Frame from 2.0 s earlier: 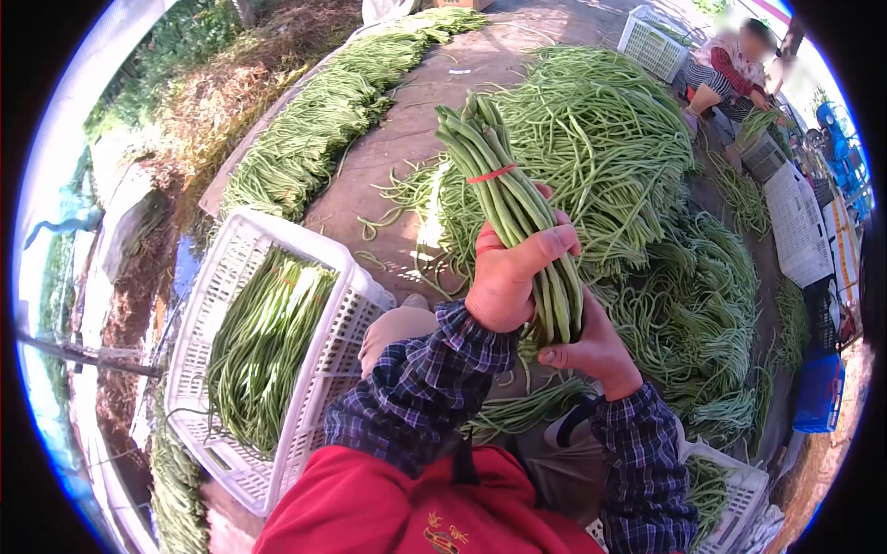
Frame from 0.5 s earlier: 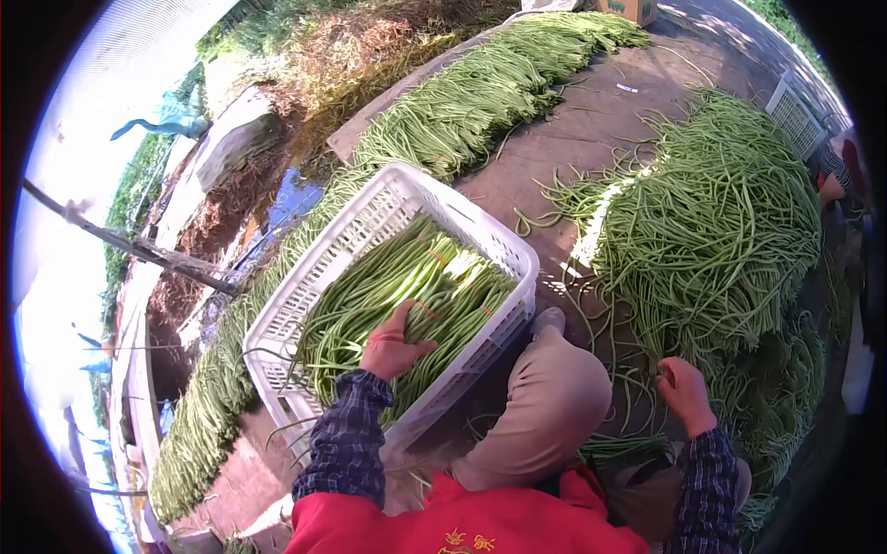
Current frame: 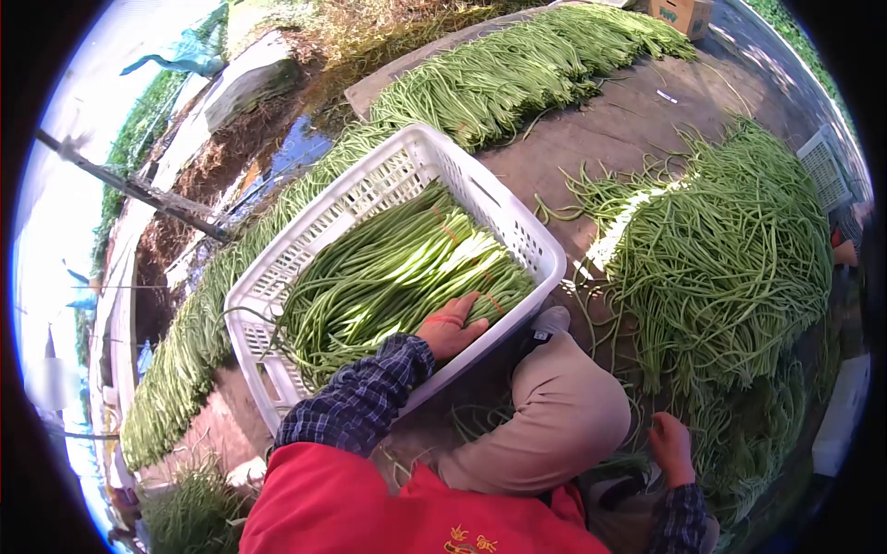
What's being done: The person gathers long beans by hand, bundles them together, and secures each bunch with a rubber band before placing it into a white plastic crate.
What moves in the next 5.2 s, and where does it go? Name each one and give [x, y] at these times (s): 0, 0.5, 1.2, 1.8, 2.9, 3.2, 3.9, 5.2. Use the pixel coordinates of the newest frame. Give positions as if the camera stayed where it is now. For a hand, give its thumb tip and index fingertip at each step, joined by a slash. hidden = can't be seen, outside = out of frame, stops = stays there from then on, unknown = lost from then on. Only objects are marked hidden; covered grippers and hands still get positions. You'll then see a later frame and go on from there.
banded bundle of long beans: [432, 307] [426, 342] [426, 342] [426, 342] hidden hidden hidden hidden
bundle of long beans: hidden hidden hidden hidden [641, 345] [637, 356] [634, 355] [715, 464]
left hand: [482, 327]/[473, 295] [390, 399]/[367, 353] [357, 398]/[335, 359] [451, 394]/[463, 358] unknown
right hand: [653, 434]/[657, 420] [646, 436]/[650, 421] [647, 451]/[654, 435] [637, 475]/[644, 464] unknown

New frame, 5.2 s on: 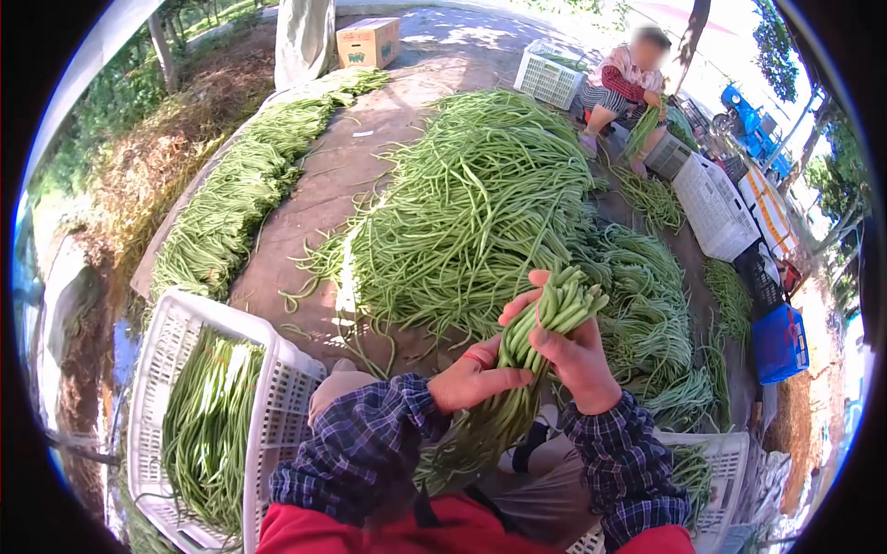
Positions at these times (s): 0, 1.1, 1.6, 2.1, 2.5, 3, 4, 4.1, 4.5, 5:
bundle of long beans: [513, 371] [494, 316] [477, 301] [477, 294] [463, 274] [428, 266] [497, 304] [483, 300] [471, 282] [468, 311]
red rubber band: hidden [535, 249] [512, 226] [513, 233] [487, 223] [448, 211] hidden hidden hidden [511, 260]
single long bean: hidden hidden hidden hidden hidden [626, 267] [577, 252] [573, 252] [627, 234] [803, 367]
left hand: [530, 381]/[542, 339] [519, 323]/[527, 297] [506, 291]/[503, 268] [514, 307]/[505, 266] [498, 280]/[485, 250] [463, 273]/[455, 249] [529, 353]/[538, 299] [532, 347]/[528, 292] [514, 328]/[509, 288] [518, 325]/[520, 299]
right hand: [537, 331]/[539, 271] [534, 248]/[521, 230] [519, 265]/[534, 235] [531, 271]/[539, 243] [511, 278]/[518, 271] [626, 258]/[611, 259] [568, 270]/[575, 231] [564, 271]/[586, 223] [623, 254]/[631, 223] [853, 376]/[858, 347]

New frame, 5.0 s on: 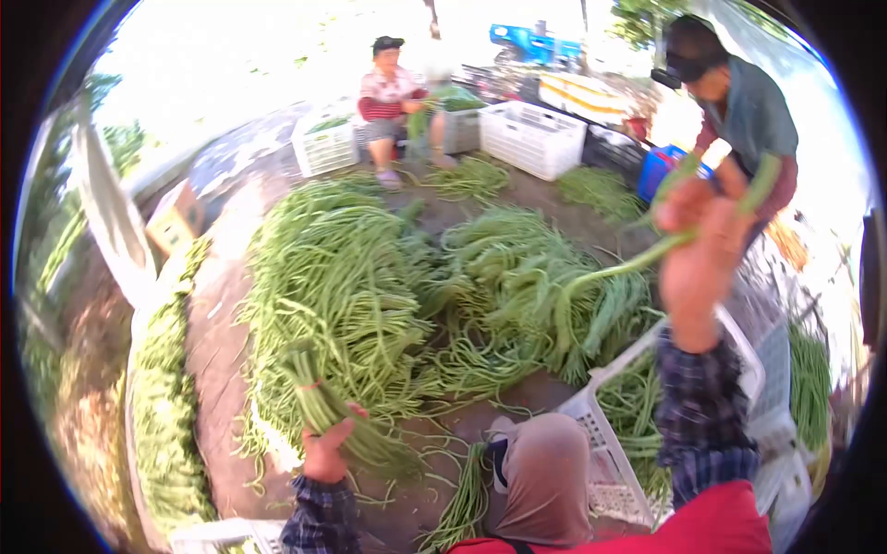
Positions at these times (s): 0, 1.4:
bundle of long beans: [342, 422] [165, 527]
red rubber band: [310, 385] [114, 510]
left hand: [351, 426]/[342, 404] [158, 521]/[150, 501]
right hand: [728, 202]/[711, 162] [441, 441]/[426, 425]

